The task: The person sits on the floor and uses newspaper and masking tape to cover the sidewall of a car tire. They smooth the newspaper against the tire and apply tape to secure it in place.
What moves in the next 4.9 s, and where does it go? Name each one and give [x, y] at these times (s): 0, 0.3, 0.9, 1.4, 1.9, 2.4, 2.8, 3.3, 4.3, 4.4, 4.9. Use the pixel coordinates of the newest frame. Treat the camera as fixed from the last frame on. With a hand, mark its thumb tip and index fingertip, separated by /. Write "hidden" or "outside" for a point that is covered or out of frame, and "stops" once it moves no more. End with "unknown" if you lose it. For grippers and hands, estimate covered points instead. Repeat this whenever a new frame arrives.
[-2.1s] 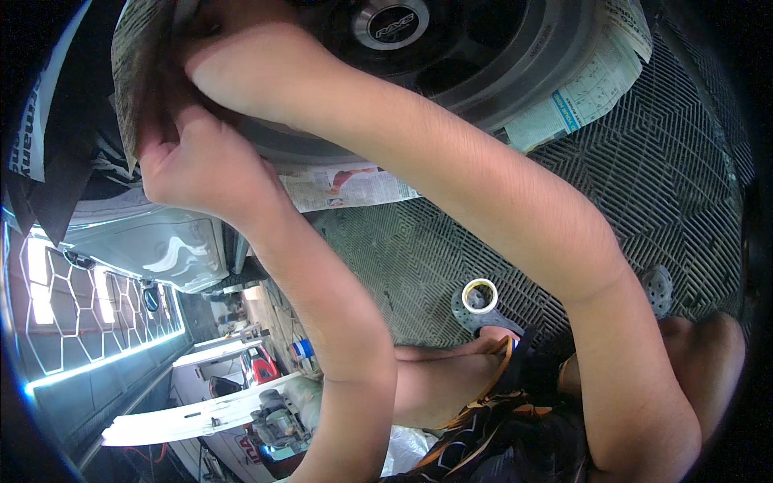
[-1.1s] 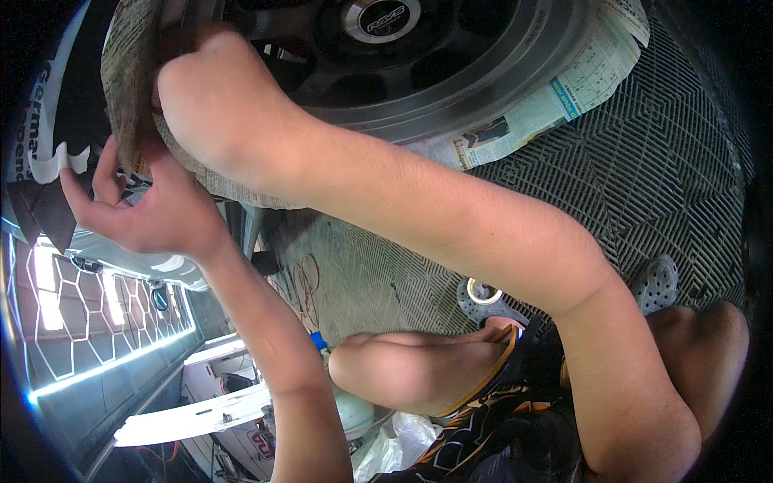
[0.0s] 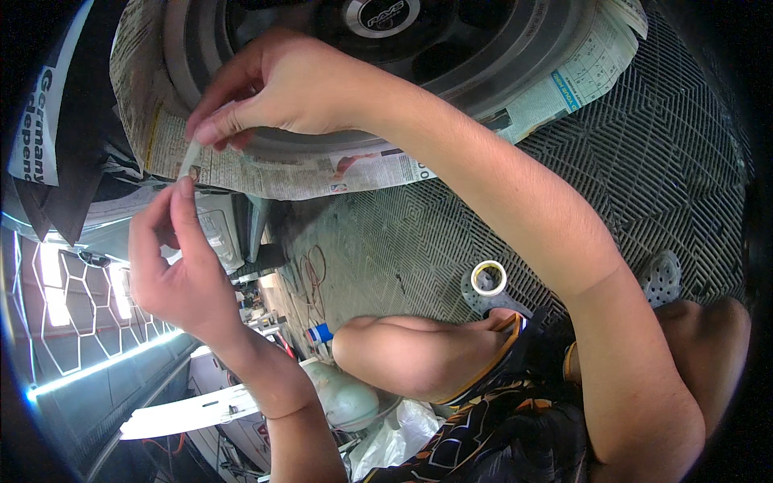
newspaper sheet: [140, 85] [140, 85] [130, 78] [134, 83] [134, 82] [136, 102] [147, 168] [165, 155] [266, 189] stops
short strip of masking tape: [190, 159] [162, 137] [139, 169] [124, 196] [134, 193] [131, 202] [131, 195] [132, 187] [231, 205] [236, 214] [295, 189]
left hand: [181, 188]/[179, 187] [158, 173]/[125, 167] [135, 164]/[110, 155] [133, 153]/[119, 149] [148, 143]/[130, 145] [140, 162]/[128, 156] [146, 173]/[132, 170] [135, 167]/[133, 161] [222, 225]/[176, 209] [242, 225]/[184, 210] [509, 293]/[501, 285]
right hand: [200, 148]/[200, 134] [171, 104]/[168, 86] [152, 101]/[152, 84] [147, 98]/[161, 71] [153, 101]/[163, 62] [163, 121]/[152, 104] [161, 159]/[143, 168] [176, 168]/[155, 178] [244, 217]/[236, 198] [248, 223]/[246, 210] [296, 224]/[298, 207]

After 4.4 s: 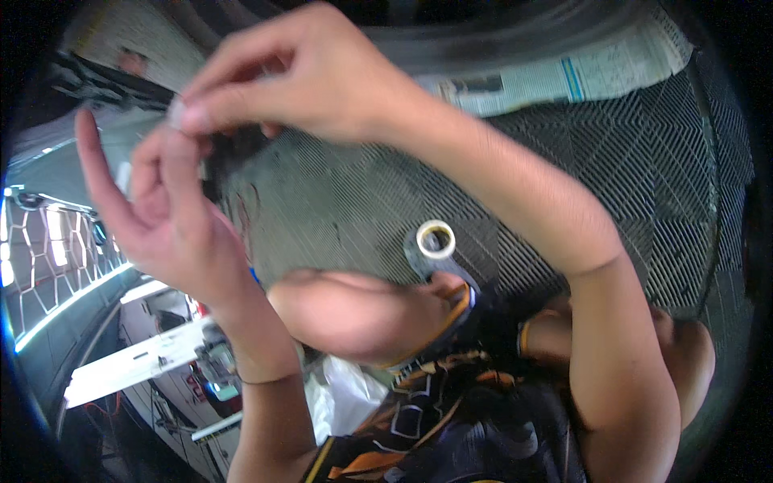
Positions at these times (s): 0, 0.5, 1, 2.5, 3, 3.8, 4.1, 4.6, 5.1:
roll of masking tape: [435, 239] [438, 233] [353, 168] [280, 191] [267, 184] [311, 195] [251, 166] [272, 145] [275, 162]
short strip of masking tape: [178, 115] [255, 99] hidden hidden hidden hidden hidden hidden hidden
long strip of masking tape: hidden hidden hidden hidden hidden [319, 136] [275, 111] [258, 79] [287, 101]
left hand: [182, 130]/[113, 110] [455, 256]/[447, 248] [352, 192]/[363, 162] [315, 203]/[313, 181] [313, 192]/[306, 174] [312, 179]/[333, 193] [275, 188]/[297, 188] [244, 145]/[275, 173] [264, 157]/[286, 174]
right hand: [192, 126]/[191, 111] [247, 143]/[253, 122] [318, 122]/[319, 111] [322, 193]/[310, 185] [306, 157]/[298, 146] [325, 104]/[334, 92] [276, 52]/[282, 36] [262, 10]/outside [296, 55]/[301, 36]

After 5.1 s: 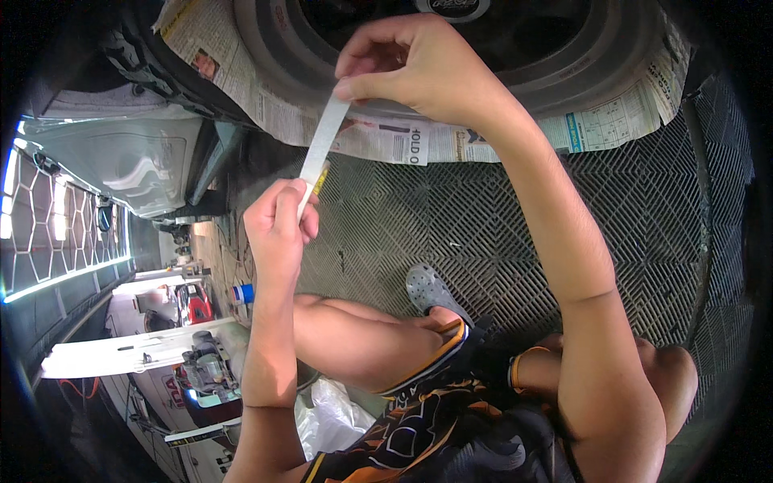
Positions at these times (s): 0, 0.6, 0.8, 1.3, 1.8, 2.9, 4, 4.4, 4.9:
roll of masking tape: [314, 187] [352, 203] [399, 246] [436, 272] stops
newspaper sheet: [203, 30] [203, 30] [203, 30] [203, 30] [203, 30] outside stops
long strip of masking tape: [324, 135] [333, 162] [329, 127] [355, 149] [284, 23] outside outside outside outside
left hand: [294, 182]/[311, 200] [320, 199]/[342, 201] [398, 234]/[405, 240] [431, 278]/[431, 275] [303, 49]/[301, 53] outside outside/[194, 1] outside outside
right hand: [341, 98]/[345, 80] [334, 138]/[331, 130] [338, 127]/[332, 119] [353, 92]/[343, 87] outside outside outside outside outside

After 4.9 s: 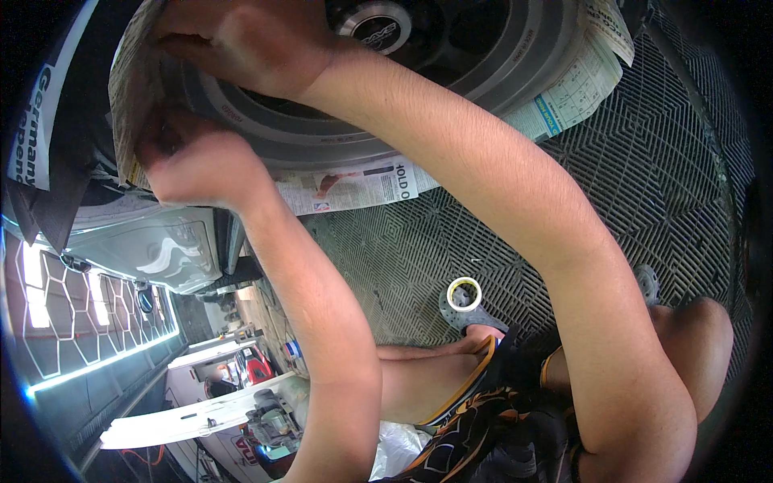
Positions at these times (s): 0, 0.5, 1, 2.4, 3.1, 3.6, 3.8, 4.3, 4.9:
newspaper sheet: [133, 94] [131, 91] [128, 91] [130, 93] [130, 98] [128, 97] [128, 97] [126, 91] [124, 80]
left hand: [166, 106]/[150, 107] [166, 109]/[150, 113] [165, 109]/[153, 112] [181, 121]/[160, 145] [190, 141]/[177, 137] [187, 132]/[176, 132] [181, 125]/[178, 131] [170, 125]/[178, 135] [175, 96]/[153, 76]
right hand: [169, 44]/[158, 48] [167, 47]/[161, 47] [164, 56]/[161, 52] [157, 50]/[170, 34] [179, 112]/[177, 102] [179, 103]/[175, 97] [178, 105]/[177, 96] [175, 98]/[172, 93] [162, 48]/[162, 33]

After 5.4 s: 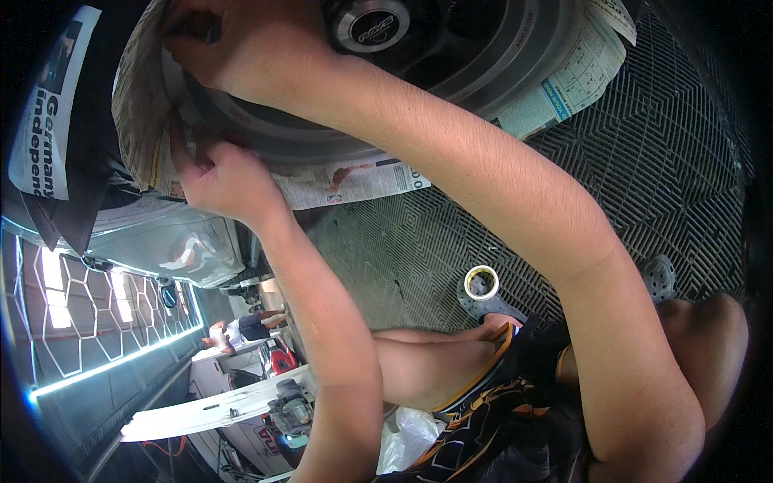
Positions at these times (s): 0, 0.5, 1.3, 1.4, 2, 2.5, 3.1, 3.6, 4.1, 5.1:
newspaper sheet: [139, 103] [143, 106] [143, 93] [140, 92] [141, 87] [141, 82] [148, 69] [145, 74] [180, 121] [258, 140]
left hand: [205, 134]/[183, 118] [220, 153]/[198, 133] [188, 134]/[170, 122] [185, 136]/[169, 128] [160, 117]/[142, 115] [146, 105]/[126, 104] [149, 83]/[130, 77] [146, 102]/[125, 104] [171, 151]/[159, 153] [350, 287]/[348, 268]
right hand: [165, 54]/[170, 36] [171, 50]/[176, 34] [166, 50]/[169, 35] [174, 61]/[171, 47] [179, 94]/[171, 83] [150, 58]/[161, 57] [184, 43]/[187, 42] [170, 51]/[165, 47] [204, 115]/[184, 113] [264, 35]/[235, 35]

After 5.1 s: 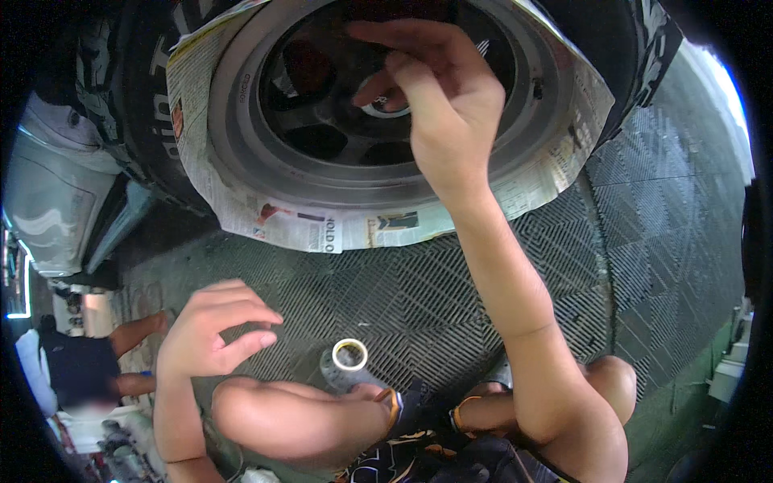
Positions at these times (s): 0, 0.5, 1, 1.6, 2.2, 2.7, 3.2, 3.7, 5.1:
roll of masking tape: [349, 355] [354, 355] [355, 355] [345, 338] [319, 338] [406, 299] [461, 271] [462, 278] [449, 283]
left hand: [273, 338]/[275, 316] [353, 373]/[359, 355] [351, 372]/[351, 366] [341, 354]/[338, 345] [313, 348]/[313, 345] [397, 304]/[406, 302] [459, 294]/[460, 265] [478, 302]/[478, 270] [462, 304]/[464, 277]
right hand: [401, 56]/[383, 30] [431, 58]/[397, 16] [413, 70]/[429, 35] [355, 85]/[352, 45] [527, 167]/[510, 129] [458, 303]/[444, 267] [481, 274]/[478, 253] [494, 285]/[495, 278] [475, 291]/[479, 285]

